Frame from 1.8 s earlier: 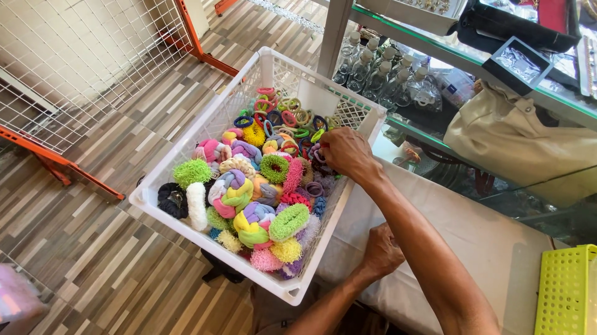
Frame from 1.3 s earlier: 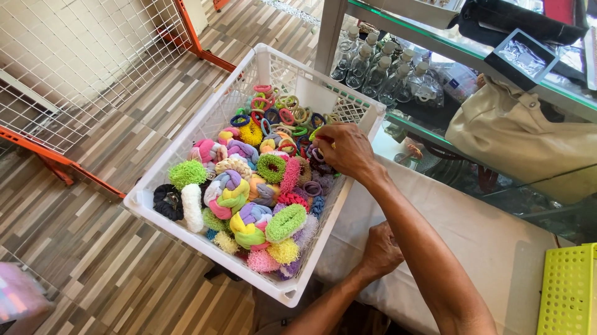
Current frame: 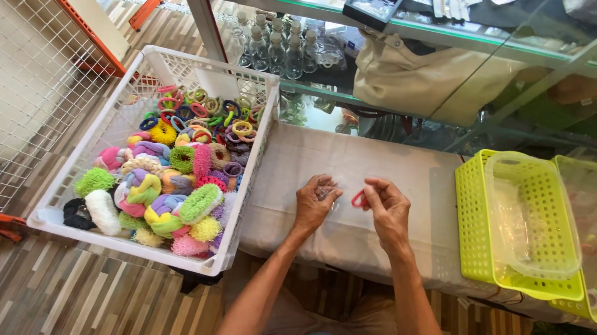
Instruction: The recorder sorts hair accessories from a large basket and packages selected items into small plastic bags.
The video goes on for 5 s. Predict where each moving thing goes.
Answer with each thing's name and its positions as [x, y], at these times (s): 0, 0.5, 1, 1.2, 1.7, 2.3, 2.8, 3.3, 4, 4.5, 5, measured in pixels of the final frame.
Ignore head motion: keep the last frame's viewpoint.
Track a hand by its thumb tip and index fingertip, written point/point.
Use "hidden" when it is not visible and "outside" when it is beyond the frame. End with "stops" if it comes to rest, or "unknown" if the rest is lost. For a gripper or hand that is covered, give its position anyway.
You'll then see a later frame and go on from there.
red hair tie: [359, 199] [367, 211] [377, 227] [382, 235] [358, 196] [360, 193] [362, 191] [358, 204] [362, 197] [363, 203] [362, 202]
small clear plastic bag: [326, 194] [330, 196] [330, 190] [337, 193] [355, 204] [351, 199] [357, 193] [361, 205] [368, 202] [362, 205] [361, 205]
left hand: [339, 192]/[331, 178] [342, 190]/[334, 176] [346, 190]/[338, 176] [350, 195]/[342, 177] [366, 214]/[366, 188] [360, 206]/[359, 179] [355, 198]/[353, 183] [355, 196]/[347, 172] [367, 208]/[358, 184] [352, 200]/[358, 185] [354, 201]/[354, 190]

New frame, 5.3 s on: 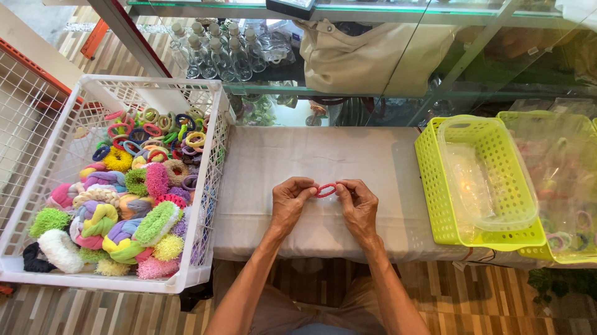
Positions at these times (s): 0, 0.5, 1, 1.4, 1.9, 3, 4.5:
red hair tie: [325, 191] [325, 191] [320, 169] [319, 170] [321, 169] [322, 168] [319, 158]
small clear plastic bag: [324, 194] [322, 194] [320, 172] [319, 172] [321, 172] [322, 170] [319, 161]
left hand: [314, 189]/[314, 182] [316, 187]/[315, 181] [310, 163]/[311, 158] [312, 164]/[313, 161] [311, 163]/[312, 161] [314, 158]/[313, 155] [310, 148]/[309, 147]
right hand: [339, 185]/[338, 182] [336, 182]/[336, 181] [331, 162]/[331, 162] [330, 165]/[331, 164] [330, 163]/[331, 162] [332, 161]/[334, 156] [328, 151]/[330, 150]

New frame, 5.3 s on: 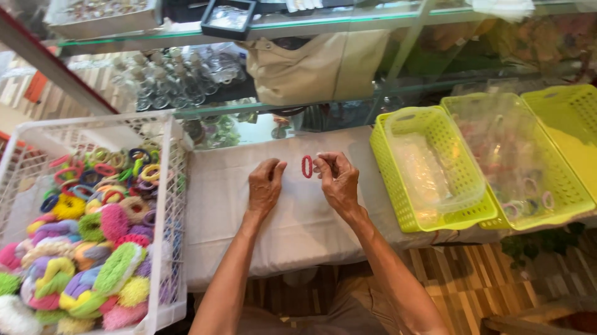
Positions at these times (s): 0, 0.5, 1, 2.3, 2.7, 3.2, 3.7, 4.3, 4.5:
red hair tie: [307, 167] [407, 151] [518, 160] hidden [503, 207] stops
small clear plastic bag: [308, 167] [409, 152] [521, 159] hidden [501, 203] stops
small clear plastic bag: hidden hidden hidden hidden hidden hidden [425, 137] [311, 170] [315, 169]
small clear plastic bag: hidden hidden hidden hidden hidden hidden [439, 139] [325, 163] [327, 165]
left hand: [283, 163]/[278, 163] [281, 168]/[278, 162] [282, 169]/[280, 162] [283, 170]/[283, 169] [284, 169]/[284, 168] [284, 169]/[283, 168] [284, 168]/[283, 168] [296, 180]/[280, 156] [296, 182]/[273, 150]
right hand: [320, 160]/[319, 157] [427, 148]/[431, 144] [551, 154]/[553, 152] [478, 168]/[481, 160] [413, 174]/[421, 164] [424, 172]/[422, 172] [429, 149]/[430, 151] [320, 177]/[316, 168] [325, 174]/[323, 168]

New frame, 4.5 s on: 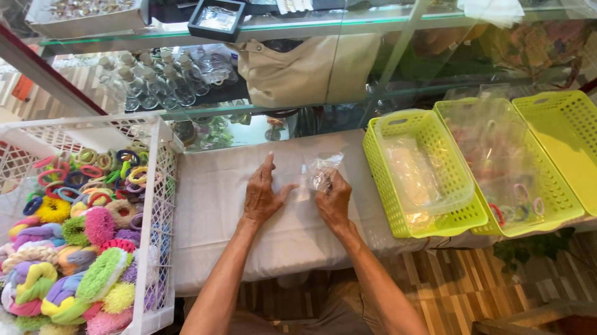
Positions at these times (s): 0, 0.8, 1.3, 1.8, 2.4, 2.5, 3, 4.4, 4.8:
small clear plastic bag: [312, 173] [295, 178] [298, 182] [292, 176] [296, 180] [297, 180] [296, 179] [289, 196] [292, 201]
small clear plastic bag: [326, 170] [348, 154] [325, 166] [307, 170] [317, 172] [324, 191] stops
left hand: [293, 186]/[271, 154] [281, 182]/[283, 174] [279, 178]/[280, 171] [273, 180]/[277, 168] [274, 179]/[278, 170] [274, 178]/[277, 170] [277, 176]/[275, 165] [273, 183]/[273, 183] [281, 192]/[280, 186]
right hand: [323, 179]/[320, 172] [363, 160]/[363, 156] [345, 174]/[345, 174] [318, 190]/[323, 174] [336, 185]/[342, 174] [324, 184]/[332, 172] [305, 182]/[312, 172] [322, 183]/[304, 178] [299, 187]/[301, 182]

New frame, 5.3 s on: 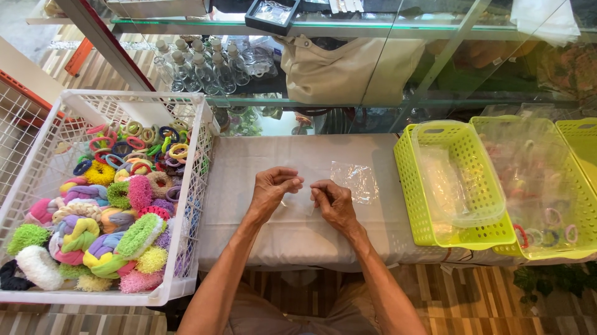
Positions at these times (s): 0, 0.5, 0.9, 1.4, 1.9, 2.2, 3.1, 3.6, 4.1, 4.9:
left hand: [298, 180]/[297, 173] [298, 186]/[297, 179] [300, 188]/[300, 183] [303, 191]/[304, 186] [306, 191]/[302, 187] [306, 191]/[302, 186] [308, 198]/[301, 187] [304, 198]/[308, 182] [304, 199]/[303, 195] [297, 189]/[294, 184]
right hand: [315, 191]/[313, 188] [323, 181]/[329, 170] [314, 186]/[324, 169] [321, 185]/[318, 178] [318, 186]/[319, 178] [318, 187]/[319, 181] [315, 188]/[318, 188] [310, 195]/[314, 193] [310, 193]/[313, 182] [296, 212]/[304, 185]

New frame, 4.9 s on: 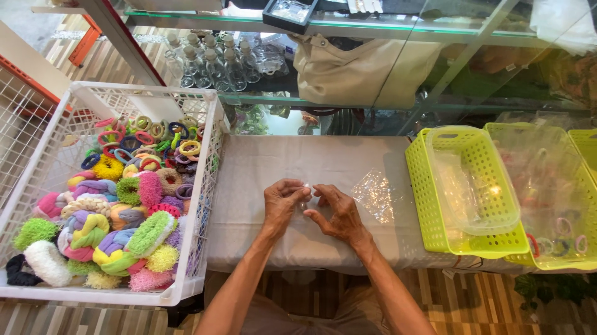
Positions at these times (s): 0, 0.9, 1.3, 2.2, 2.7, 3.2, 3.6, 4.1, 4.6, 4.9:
small clear plastic bag: [307, 198] [312, 196] [311, 195] [286, 202] hidden hidden hidden hidden hidden hidden
pale orange hair tie: [189, 148] [189, 148] [189, 148] [189, 148] [189, 148] [190, 145] [187, 143] [182, 141] [177, 139] [198, 145]
left hand: [307, 190]/[303, 184] [304, 195]/[307, 188] [305, 197]/[307, 188] [279, 194]/[282, 192] [286, 184]/[285, 182] [279, 190]/[279, 184] [275, 193]/[277, 190] [276, 194]/[278, 194] [280, 191]/[280, 187] [284, 195]/[283, 190]
right hand: [306, 213]/[315, 186] [315, 205]/[319, 196] [320, 198]/[319, 193] [287, 192]/[289, 181] [195, 157]/[191, 146] [201, 160]/[204, 152] [201, 156]/[201, 156] [198, 154]/[196, 154] [176, 139]/[174, 133] [200, 139]/[199, 135]

